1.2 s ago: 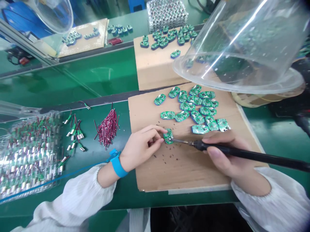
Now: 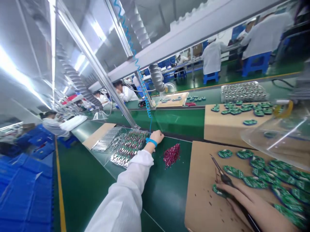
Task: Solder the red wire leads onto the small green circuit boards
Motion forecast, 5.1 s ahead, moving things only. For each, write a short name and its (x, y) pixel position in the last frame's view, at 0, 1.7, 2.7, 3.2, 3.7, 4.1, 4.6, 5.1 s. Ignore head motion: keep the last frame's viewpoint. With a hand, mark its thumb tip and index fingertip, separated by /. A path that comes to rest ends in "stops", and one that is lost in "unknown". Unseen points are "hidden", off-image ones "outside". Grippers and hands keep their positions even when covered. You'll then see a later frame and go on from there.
left hand: (165, 133)/(163, 131) (238, 199)/(237, 202) (222, 189)/(222, 191) (224, 188)/(222, 190) (224, 189)/(222, 190) (223, 188)/(224, 190) (223, 190)/(223, 195) (223, 189)/(224, 193)

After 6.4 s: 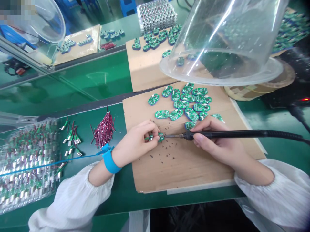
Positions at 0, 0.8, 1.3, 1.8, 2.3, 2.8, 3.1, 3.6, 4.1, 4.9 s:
black soldering iron: (213, 135) (223, 129) (196, 127) (176, 139) (169, 148) (170, 146) (180, 142) (179, 144) (203, 139) (206, 140)
small green circuit board: (160, 137) (155, 142) (15, 94) stops
small green circuit board: (162, 114) (162, 114) (162, 114) (159, 135) (157, 140) (157, 138) (158, 133) stops
small metal component with wire leads: (149, 138) hidden hidden (12, 101) stops
red wire lead: hidden hidden hidden hidden hidden (94, 104) (148, 136) (152, 137) hidden hidden
left hand: (156, 138)/(159, 140) (151, 143)/(154, 144) (69, 113)/(62, 104) (110, 108)/(108, 110) (110, 107)/(107, 110) (96, 107)/(96, 108) (145, 139)/(146, 124) (153, 141)/(155, 138) (150, 140)/(150, 139) (150, 141)/(150, 143)
right hand: (192, 136)/(195, 134) (206, 126)/(205, 125) (179, 128)/(174, 124) (175, 135)/(160, 138) (162, 141)/(154, 143) (166, 141)/(155, 143) (171, 137)/(160, 133) (166, 139)/(157, 135) (184, 135)/(181, 123) (188, 139)/(189, 136)

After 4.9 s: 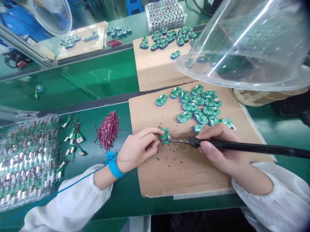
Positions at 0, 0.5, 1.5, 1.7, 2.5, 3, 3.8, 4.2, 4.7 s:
black soldering iron: (220, 145) (219, 146) (219, 148) (218, 148) (190, 147) (178, 146) (200, 146) (200, 147) (199, 151)
left hand: (157, 143)/(157, 145) (157, 143)/(156, 147) (157, 142)/(155, 147) (156, 141)/(154, 146) (145, 131)/(144, 127) (71, 111)/(69, 110) (174, 133)/(172, 137) (174, 144)/(174, 142) (169, 147)/(173, 145)
right hand: (200, 143)/(201, 140) (196, 146)/(198, 142) (195, 147)/(197, 143) (193, 147)/(195, 142) unknown

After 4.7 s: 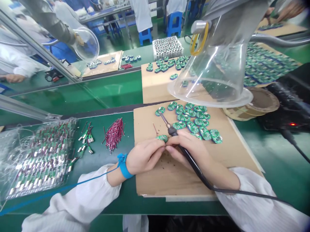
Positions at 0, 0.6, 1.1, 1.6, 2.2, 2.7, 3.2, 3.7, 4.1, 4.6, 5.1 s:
black soldering iron: (186, 153) (187, 153) (188, 153) (187, 154) (186, 154) (185, 155) (185, 156) (186, 152) (185, 151) (191, 148) (203, 146)
small green circuit board: (163, 139) (163, 139) (164, 139) (164, 139) (163, 139) (163, 139) (163, 140) (163, 140) (160, 140) (162, 140) (162, 145)
small metal component with wire leads: hidden hidden (152, 150) (153, 149) (154, 151) (153, 152) (153, 152) (150, 148) (145, 141) (150, 142) (150, 144)
left hand: (163, 149)/(166, 148) (164, 150)/(165, 150) (163, 148)/(164, 147) (163, 148)/(163, 148) (164, 151)/(163, 150) (163, 153)/(163, 151) (164, 153)/(164, 151) (160, 148)/(159, 148) (156, 138)/(155, 139) (157, 142)/(159, 142) (158, 144)/(160, 145)
right hand: (168, 146)/(168, 147) (168, 146)/(169, 149) (168, 144)/(171, 151) (168, 146)/(171, 150) (169, 149)/(171, 151) (168, 152)/(168, 152) (169, 150)/(170, 153) (170, 146)/(170, 149) (171, 143)/(165, 144) (177, 141)/(171, 142) (187, 139)/(186, 129)

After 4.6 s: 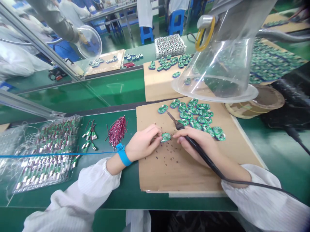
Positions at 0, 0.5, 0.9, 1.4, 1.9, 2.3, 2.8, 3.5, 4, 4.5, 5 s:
black soldering iron: (195, 144) (207, 142) (224, 140) (216, 142) (216, 143) (217, 141) (219, 141) (219, 141) (216, 147) (215, 147) (218, 146)
small green circuit board: (165, 137) (165, 142) (166, 141) (167, 142) (166, 142) (167, 142) (167, 142) (167, 144) stops
left hand: (160, 138)/(162, 139) (162, 140)/(163, 142) (163, 142)/(164, 144) (163, 141)/(164, 142) (165, 141)/(165, 142) (164, 141)/(164, 142) (164, 140)/(164, 141) (165, 146)/(166, 146) stops
right hand: (181, 138)/(175, 138) (191, 135)/(190, 125) (208, 138)/(207, 136) (198, 141)/(196, 140) (196, 141)/(195, 139) (198, 141)/(198, 139) (202, 139)/(200, 139) (203, 139)/(201, 137) (198, 146)/(197, 145) (196, 147)/(196, 145) (201, 144)/(199, 144)

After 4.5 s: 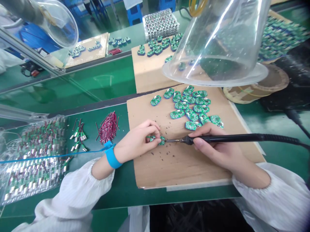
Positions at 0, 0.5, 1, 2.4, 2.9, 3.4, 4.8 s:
black soldering iron: (213, 139) (216, 138) (222, 135) (264, 118) (217, 138) (214, 139) (213, 148)
right hand: (193, 140)/(192, 138) (198, 137)/(196, 137) (203, 132)/(201, 132) (238, 117)/(244, 105) (198, 136)/(197, 136) (195, 137)/(194, 136) (193, 146)/(193, 143)

